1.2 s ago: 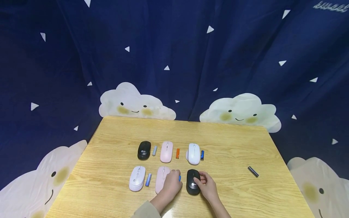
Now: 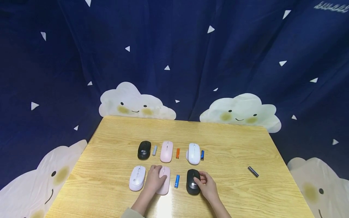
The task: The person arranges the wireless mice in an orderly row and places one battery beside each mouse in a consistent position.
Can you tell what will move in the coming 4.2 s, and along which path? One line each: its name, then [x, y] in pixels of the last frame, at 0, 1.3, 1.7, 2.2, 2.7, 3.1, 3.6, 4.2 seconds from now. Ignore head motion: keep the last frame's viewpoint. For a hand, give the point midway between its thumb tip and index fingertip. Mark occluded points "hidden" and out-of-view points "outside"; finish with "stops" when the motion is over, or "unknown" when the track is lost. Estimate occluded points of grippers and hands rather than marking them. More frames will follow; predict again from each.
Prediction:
dark battery: [253, 171] [251, 169] [250, 169] [244, 169] [220, 170] [209, 177] [206, 181] [205, 181]
right hand: [198, 174] [250, 167] [250, 168] [243, 166] [220, 169] [210, 175] [205, 179] [205, 179]

